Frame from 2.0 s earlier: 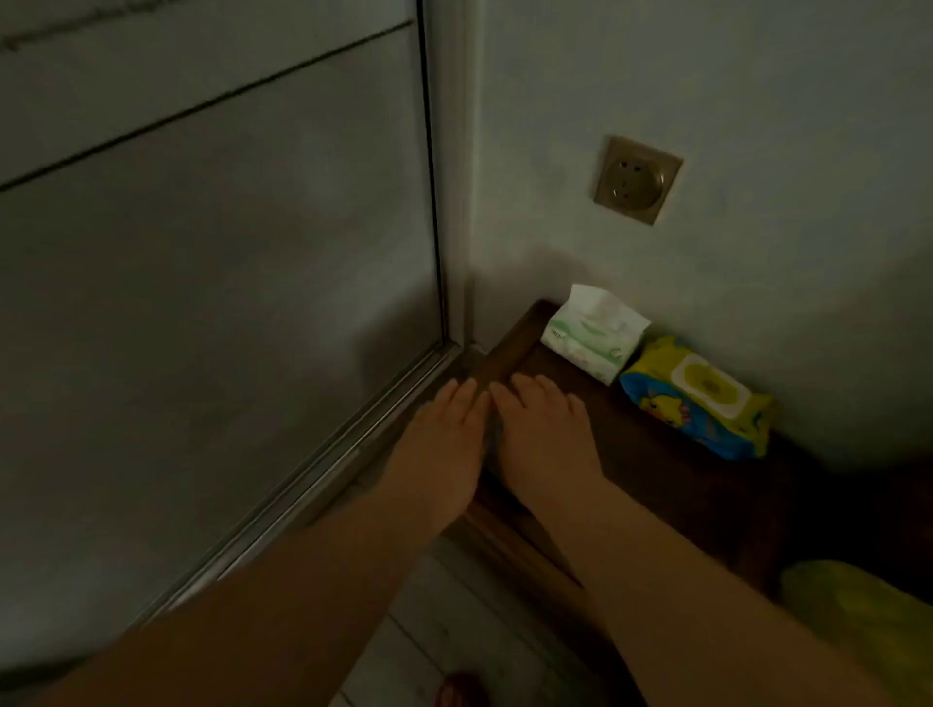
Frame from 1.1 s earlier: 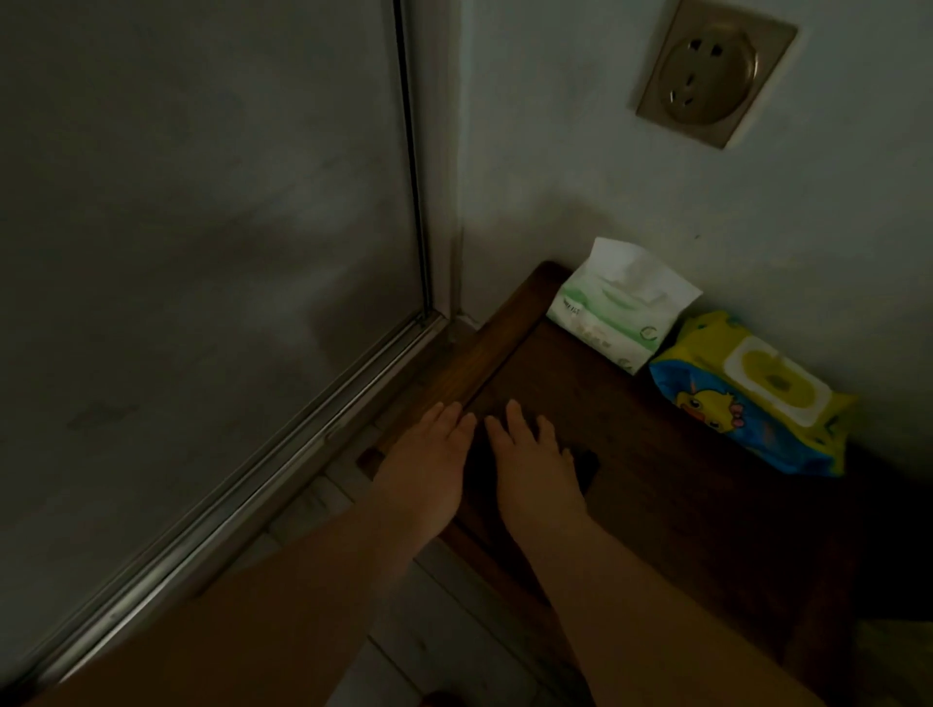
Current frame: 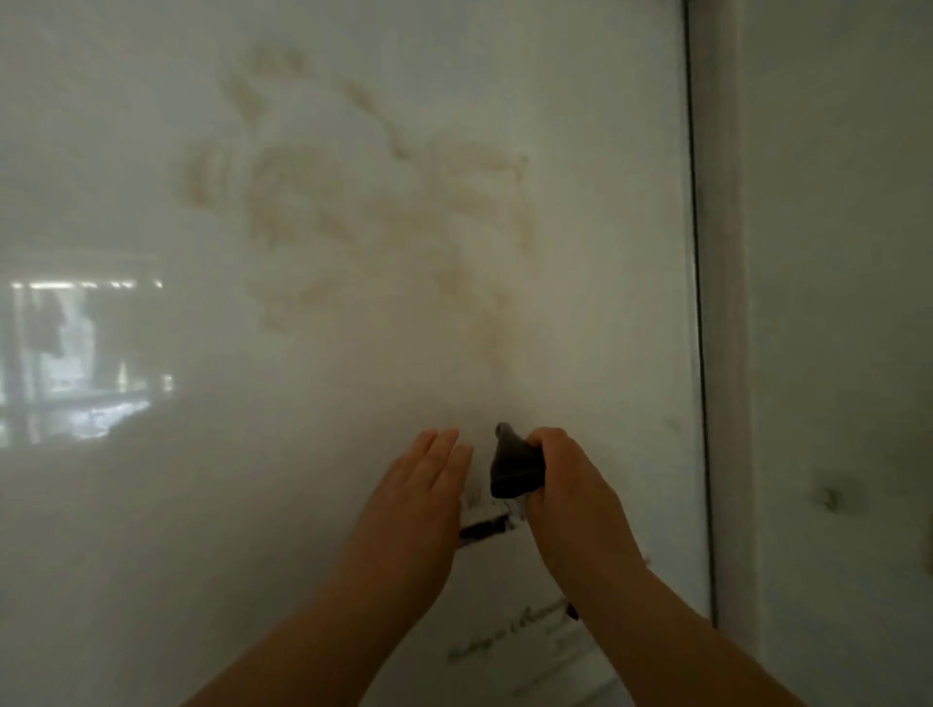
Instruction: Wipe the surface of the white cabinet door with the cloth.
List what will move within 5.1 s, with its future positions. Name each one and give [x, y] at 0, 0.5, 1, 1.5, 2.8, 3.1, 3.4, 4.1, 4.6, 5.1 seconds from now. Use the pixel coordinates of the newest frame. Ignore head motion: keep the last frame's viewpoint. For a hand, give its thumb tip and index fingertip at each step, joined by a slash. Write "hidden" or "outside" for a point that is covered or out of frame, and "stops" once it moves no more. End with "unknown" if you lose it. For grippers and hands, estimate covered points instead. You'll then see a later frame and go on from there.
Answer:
dark gray folded cloth: [528, 469] [387, 331] [334, 213] outside [255, 91] [308, 126] [233, 162] [290, 195] [316, 239] [314, 284]
left hand: [443, 533]/[456, 454] [321, 389]/[331, 323] [258, 268]/[263, 199] [73, 126]/[100, 48] [111, 96]/[129, 23] [95, 84]/[127, 22] [140, 123]/[134, 43] [94, 101]/[137, 50] [146, 137]/[196, 89] [146, 141]/[195, 88]
right hand: [524, 465]/[515, 450] [409, 337]/[397, 313] [341, 227]/[332, 189] [352, 29]/outside [220, 115]/[214, 54] [281, 144]/[278, 91] [196, 198]/[192, 142] [272, 232]/[250, 189] [307, 285]/[282, 241] [314, 334]/[275, 295]

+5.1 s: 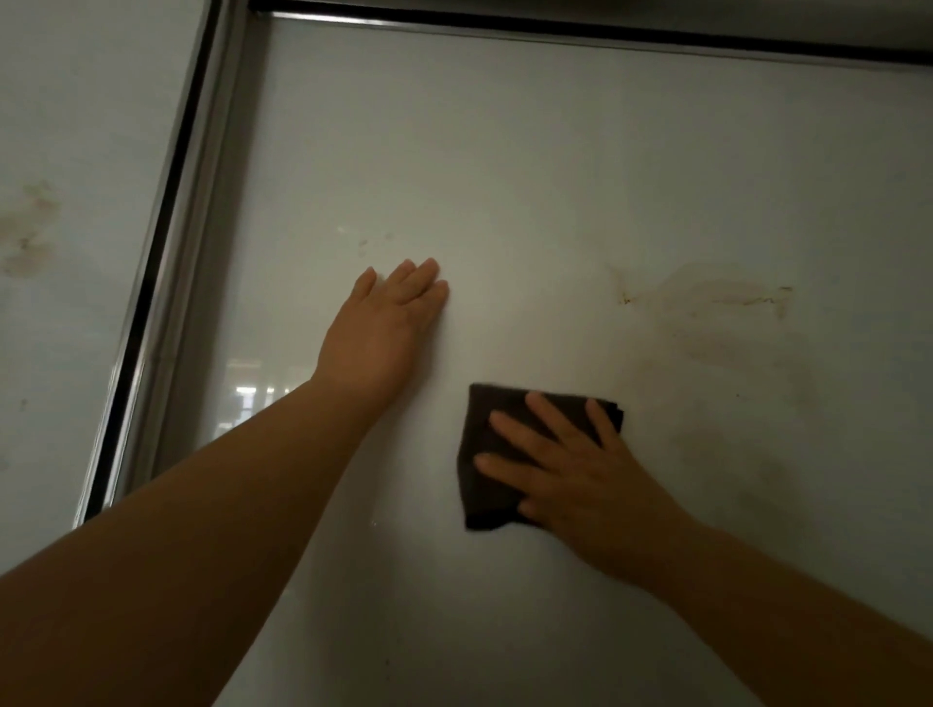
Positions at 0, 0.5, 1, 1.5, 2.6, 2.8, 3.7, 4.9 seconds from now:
dark gray folded cloth: [535, 453] [555, 433] [605, 376] [616, 295] [657, 312] [724, 274] [768, 297] [813, 313]
left hand: [397, 311]/[441, 263] [458, 311]/[497, 262] [451, 316]/[491, 274] [537, 318]/[507, 266] [602, 332]/[583, 279] [599, 335]/[576, 284] [641, 316]/[624, 278] [643, 360]/[632, 321]
right hand: [524, 506]/[486, 454] [543, 481]/[510, 432] [588, 413]/[559, 368] [580, 317]/[570, 267] [628, 335]/[605, 290] [686, 274]/[678, 234] [735, 304]/[720, 261] [768, 310]/[769, 267]

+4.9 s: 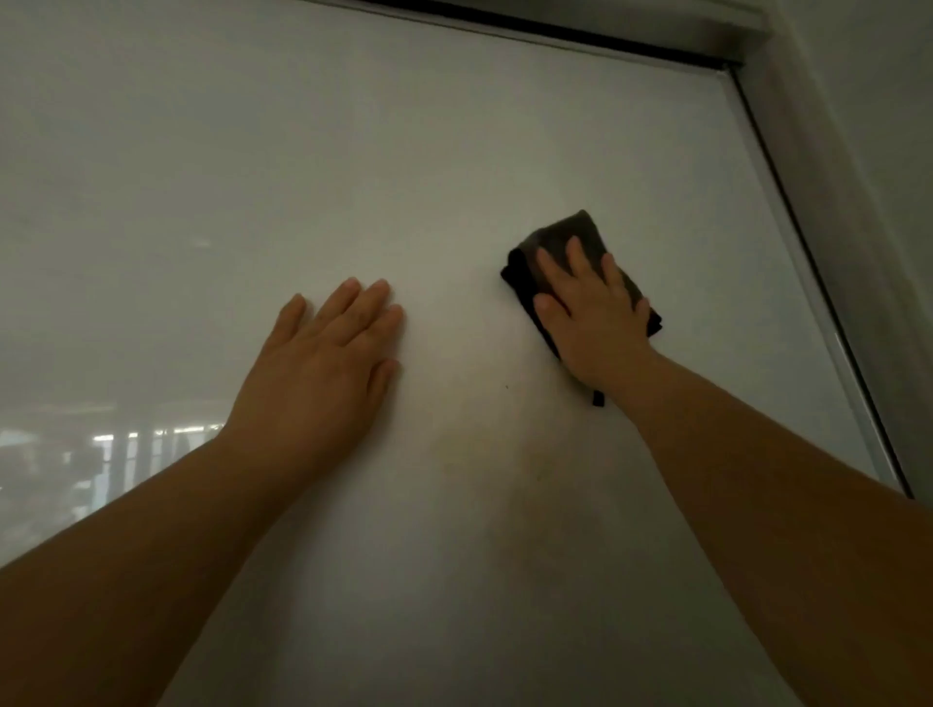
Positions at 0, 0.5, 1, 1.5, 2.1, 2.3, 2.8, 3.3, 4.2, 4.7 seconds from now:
dark gray folded cloth: [579, 292] [561, 324] [505, 359] [508, 395] [537, 402] [503, 462] [564, 378] [619, 355] [639, 429] [651, 479]
left hand: [388, 359]/[389, 315] [345, 366]/[354, 321] [339, 386]/[345, 338] [288, 420]/[324, 365] [320, 428]/[344, 379] [347, 427]/[362, 380] [397, 415]/[408, 369] [410, 417]/[419, 377] [498, 434]/[500, 388] [468, 483]/[485, 434]
right hand: [537, 292]/[537, 247] [521, 324]/[522, 276] [461, 368]/[454, 318] [461, 401]/[461, 349] [493, 406]/[494, 351] [459, 502]/[449, 434] [523, 387]/[518, 337] [577, 355]/[579, 306] [613, 447]/[595, 386] [615, 482]/[615, 425]

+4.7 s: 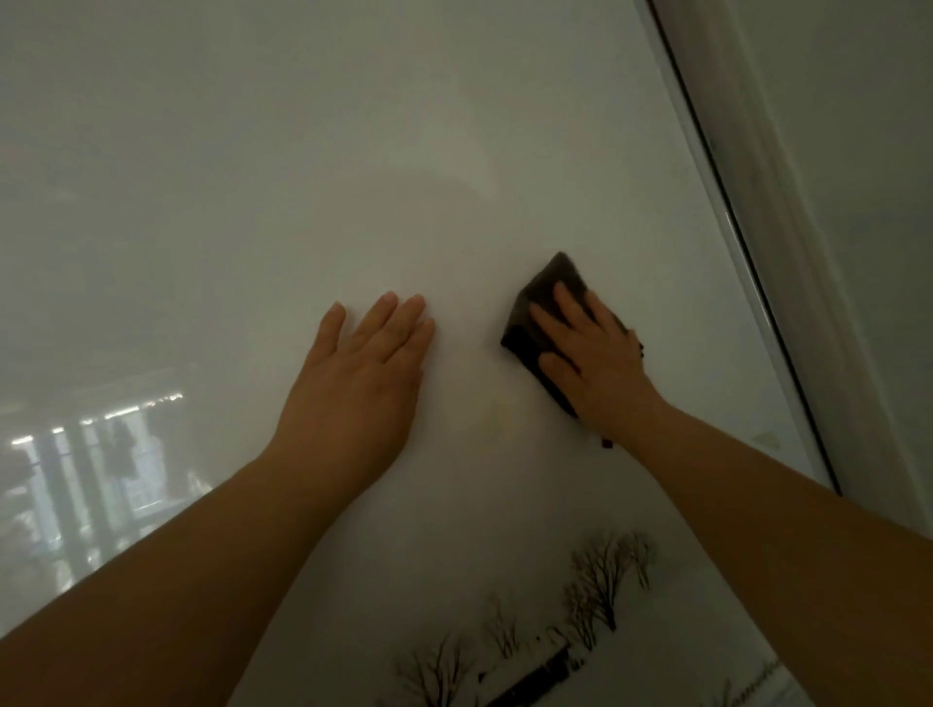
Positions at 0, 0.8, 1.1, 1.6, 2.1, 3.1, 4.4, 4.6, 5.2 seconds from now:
dark gray folded cloth: [569, 338] [422, 410] [412, 422] [314, 468] [149, 572] [105, 666] [76, 706] [92, 650] [238, 500]
left hand: [409, 367]/[419, 325] [286, 424]/[322, 354] [172, 445]/[233, 367] [6, 502]/[63, 421] outside outside outside outside outside
right hand: [539, 347]/[535, 298] [379, 434]/[378, 369] [367, 444]/[361, 382] [273, 510]/[254, 444] [121, 651]/[63, 595] outside outside outside [206, 573]/[143, 522]

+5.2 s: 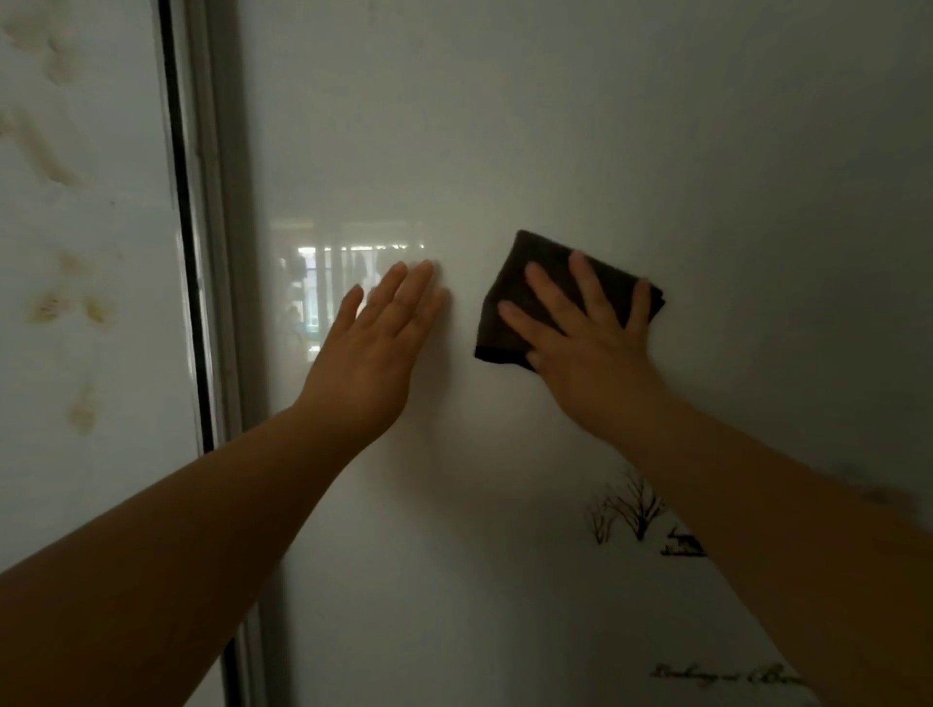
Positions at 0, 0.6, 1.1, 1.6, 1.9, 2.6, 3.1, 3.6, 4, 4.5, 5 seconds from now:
dark gray folded cloth: [566, 306] [641, 306] [747, 282] [824, 319] [836, 349] [595, 375] [502, 509] [615, 376] [621, 439] [595, 409] [683, 306]
left hand: [379, 346]/[436, 278] [423, 343]/[477, 288] [462, 333]/[503, 282] [580, 362]/[584, 301] [590, 374]/[596, 313] [462, 379]/[479, 324] [402, 421]/[427, 367] [412, 431]/[435, 369] [419, 436]/[434, 365] [479, 392]/[483, 320] [574, 339]/[582, 271]
right hand: [530, 347]/[507, 297] [596, 347]/[582, 293] [696, 314]/[680, 263] [777, 357]/[751, 305] [780, 367]/[785, 311] [557, 418]/[539, 362] [508, 550]/[456, 519] [582, 415]/[556, 372] [599, 483]/[560, 436] [563, 455]/[539, 399] [644, 340]/[634, 278]

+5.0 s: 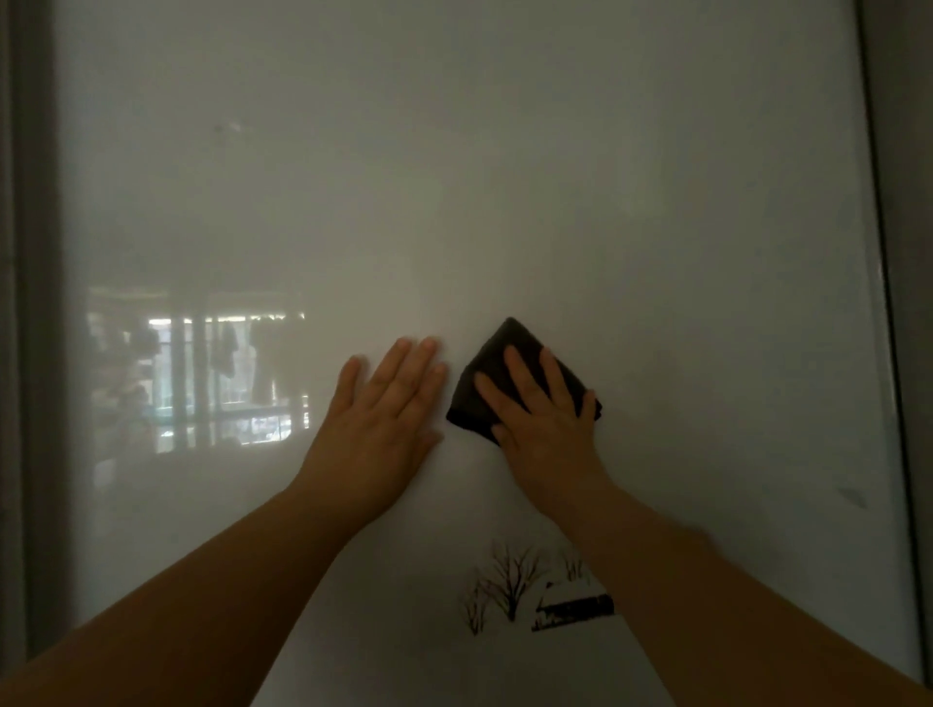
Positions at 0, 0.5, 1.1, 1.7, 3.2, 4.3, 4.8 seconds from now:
dark gray folded cloth: [522, 394] [605, 370] [576, 410] [457, 479] outside outside outside
left hand: [430, 432]/[433, 368] [433, 442]/[424, 384] [422, 439]/[425, 380] [342, 482]/[371, 425] outside outside outside
right hand: [495, 424]/[479, 372] [580, 386]/[572, 340] [544, 418]/[558, 371] [443, 514]/[438, 453] outside outside outside

